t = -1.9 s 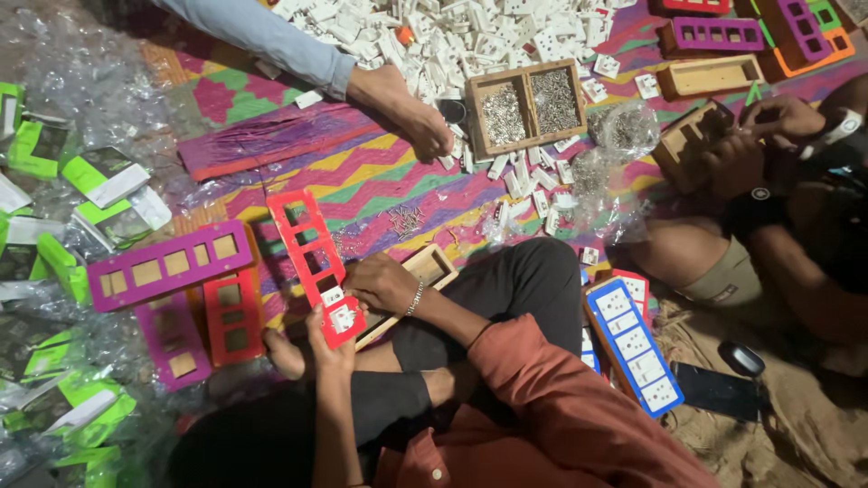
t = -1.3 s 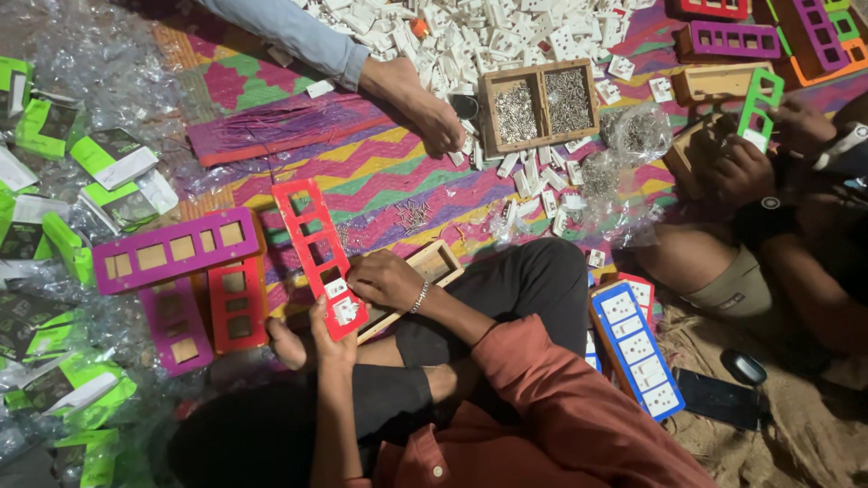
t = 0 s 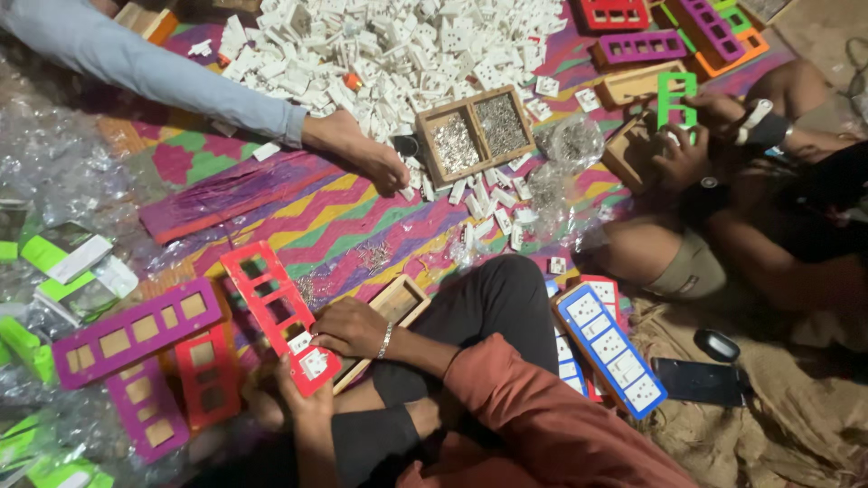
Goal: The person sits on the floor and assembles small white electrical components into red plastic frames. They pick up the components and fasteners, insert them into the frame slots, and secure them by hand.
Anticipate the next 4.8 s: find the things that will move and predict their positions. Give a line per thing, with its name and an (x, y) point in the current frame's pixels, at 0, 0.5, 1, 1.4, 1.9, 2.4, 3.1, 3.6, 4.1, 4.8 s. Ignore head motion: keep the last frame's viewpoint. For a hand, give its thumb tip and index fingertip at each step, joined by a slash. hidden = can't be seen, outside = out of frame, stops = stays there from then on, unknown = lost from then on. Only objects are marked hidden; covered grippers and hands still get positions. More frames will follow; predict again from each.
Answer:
red plastic switchboard frame: (279, 316) (278, 317) (280, 316) (280, 315) (278, 314) (282, 313) (265, 302) stops
right hand: (316, 341)/(316, 333) (312, 339)/(313, 331) (315, 339)/(315, 331) (316, 340)/(318, 333) (312, 338)/(313, 331) (311, 335)/(324, 331) (300, 333)/(294, 326) (304, 329)/(293, 322) (300, 331)/(301, 326) (296, 335)/(300, 329)

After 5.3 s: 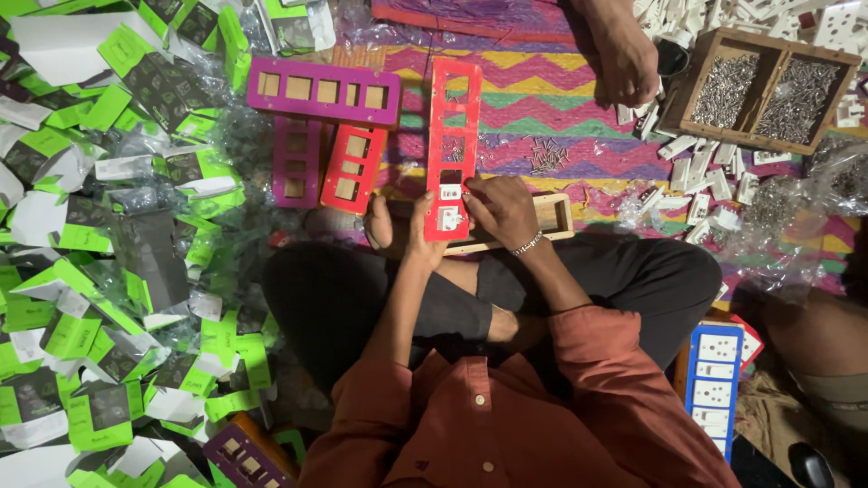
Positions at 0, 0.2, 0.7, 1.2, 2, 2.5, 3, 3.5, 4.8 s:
red plastic switchboard frame: (452, 148) (454, 148) (465, 146) (462, 144) (498, 142) (515, 155) (511, 152) (509, 143) (510, 136)
small white switch: (450, 192) (452, 192) (459, 193) (456, 189) (457, 192) (468, 194) (471, 188) (470, 182) (474, 182)
left hand: (425, 194)/(456, 196) (430, 192)/(456, 195) (437, 195)/(455, 194) (436, 190)/(456, 192) (472, 209)/(446, 184) (479, 211)/(451, 177) (479, 210)/(452, 176) (482, 209)/(450, 165) (481, 195)/(454, 168)
right hand: (468, 198)/(473, 186) (467, 199)/(471, 192) (469, 192)/(482, 199) (466, 193)/(475, 192) (494, 167)/(484, 170) (503, 158)/(457, 168) (521, 160)/(473, 160) (537, 170)/(473, 162) (481, 165)/(464, 167)

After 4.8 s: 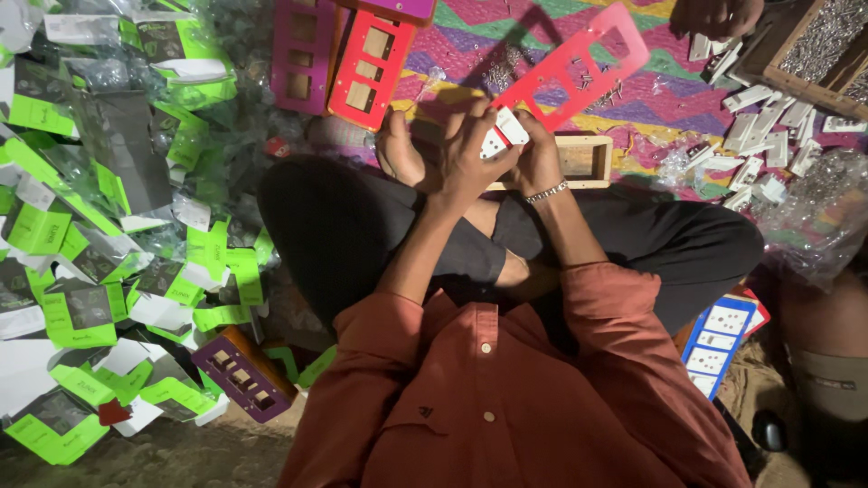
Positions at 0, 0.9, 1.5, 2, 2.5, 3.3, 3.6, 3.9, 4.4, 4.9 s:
red plastic switchboard frame: (564, 79) (535, 74) (536, 73) (542, 75) (532, 100) (541, 114) (542, 114) (543, 115) (540, 120) (533, 135)
small white switch: (511, 127) (511, 119) (503, 124) (500, 125) (510, 127) (515, 149) (512, 152) (504, 149) (489, 151) (480, 129)
left hand: (516, 144)/(493, 109) (493, 118)/(499, 107) (491, 115)/(493, 107) (486, 114)/(491, 104) (481, 116)/(482, 104) (505, 130)/(511, 136) (505, 131)/(511, 136) (502, 121)/(516, 126) (492, 116)/(503, 130) (494, 139)/(491, 121)
right hand: (523, 108)/(502, 107) (554, 99)/(553, 102) (501, 138)/(509, 112) (497, 137)/(509, 119) (503, 137)/(519, 122) (521, 134)/(518, 131) (520, 132)/(517, 140) (516, 130)/(511, 133) (499, 144)/(499, 136) (669, 109)/(678, 107)

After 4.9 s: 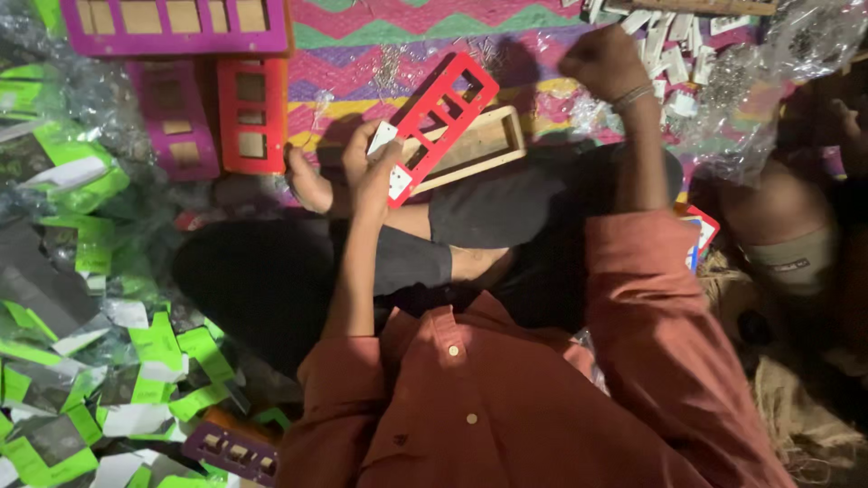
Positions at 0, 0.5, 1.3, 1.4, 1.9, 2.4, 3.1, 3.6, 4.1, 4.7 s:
red plastic switchboard frame: (434, 126) (435, 124) (440, 116) (437, 116) (433, 105) (433, 113) (453, 118) (456, 115) (457, 121) (452, 74)
small white switch: (381, 137) (379, 137) (401, 134) (403, 132) (411, 144) (429, 136) (421, 152) (422, 152) (421, 153) (409, 136)
left hand: (398, 142)/(389, 126) (393, 141)/(383, 125) (418, 141)/(405, 129) (419, 137)/(407, 127) (421, 144)/(406, 139) (417, 175)/(362, 119) (402, 153)/(400, 129) (409, 154)/(403, 129) (419, 145)/(405, 135) (391, 131)/(391, 127)
right hand: (555, 60)/(563, 55) (654, 2)/(660, 22) (497, 51)/(500, 42) (504, 41)/(510, 35) (422, 140)/(428, 142) (435, 128)/(438, 123) (429, 153)/(424, 137) (428, 149)/(427, 135) (431, 131)/(448, 116) (490, 80)/(482, 69)

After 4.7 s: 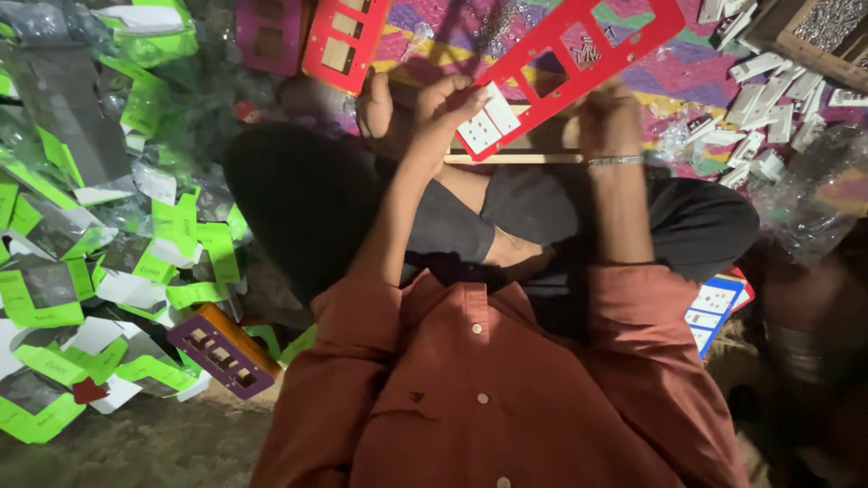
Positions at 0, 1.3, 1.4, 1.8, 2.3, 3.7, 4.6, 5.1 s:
red plastic switchboard frame: (567, 61) (481, 124) (493, 132) (497, 133) (480, 133) (534, 141) (464, 65) (473, 70)
small white switch: (498, 108) (481, 161) (481, 160) (481, 157) (479, 165) (495, 157) (487, 112) (487, 113)
left hand: (483, 97)/(483, 93) (482, 144)/(489, 137) (480, 148)/(497, 134) (479, 144)/(496, 127) (477, 151)/(485, 142) (486, 144)/(485, 130) (483, 112)/(495, 118) (503, 122)/(507, 119)
right hand: (597, 81)/(594, 66) (495, 151)/(498, 143) (494, 150)/(497, 144) (495, 146)/(496, 142) (495, 160)/(495, 149) (505, 147)/(511, 136) (513, 109)/(512, 104) (510, 119)/(510, 103)

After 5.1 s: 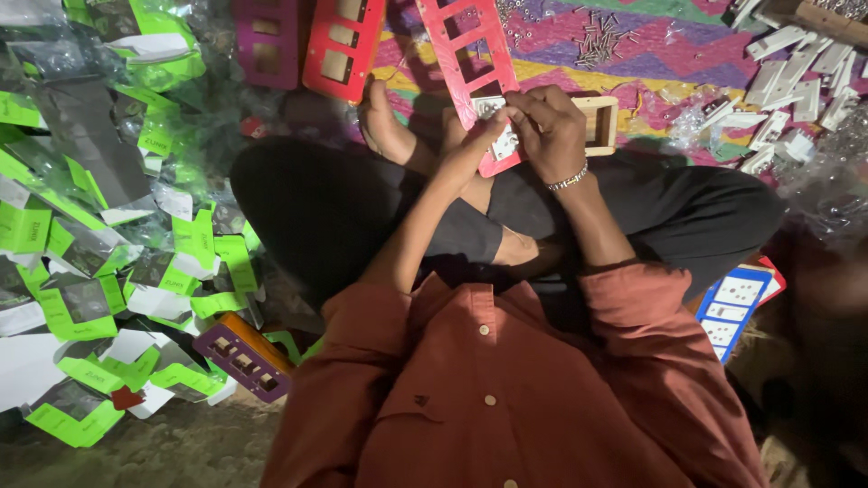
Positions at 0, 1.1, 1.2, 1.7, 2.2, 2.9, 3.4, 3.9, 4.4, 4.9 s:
red plastic switchboard frame: (472, 65) (477, 70) (478, 70) (478, 70) (475, 70) (478, 70) (486, 65) (487, 61) (452, 46) (460, 54)
small white switch: (488, 107) (488, 109) (489, 109) (487, 107) (484, 105) (486, 109) (487, 109) (483, 107) (467, 106) (468, 104)
left hand: (506, 116)/(510, 112) (505, 121)/(506, 115) (504, 122)/(505, 116) (500, 122)/(502, 111) (498, 120)/(497, 107) (500, 121)/(501, 111) (495, 120)/(495, 114) (488, 120)/(483, 124) (477, 117)/(480, 111) (478, 113)/(479, 105)
right hand: (512, 111)/(511, 95) (516, 115)/(517, 104) (517, 115)/(518, 104) (520, 125)/(516, 95) (530, 127)/(515, 104) (512, 119)/(509, 105) (516, 107)/(522, 116) (516, 105)/(521, 115) (719, 45)/(717, 58) (808, 42)/(807, 34)

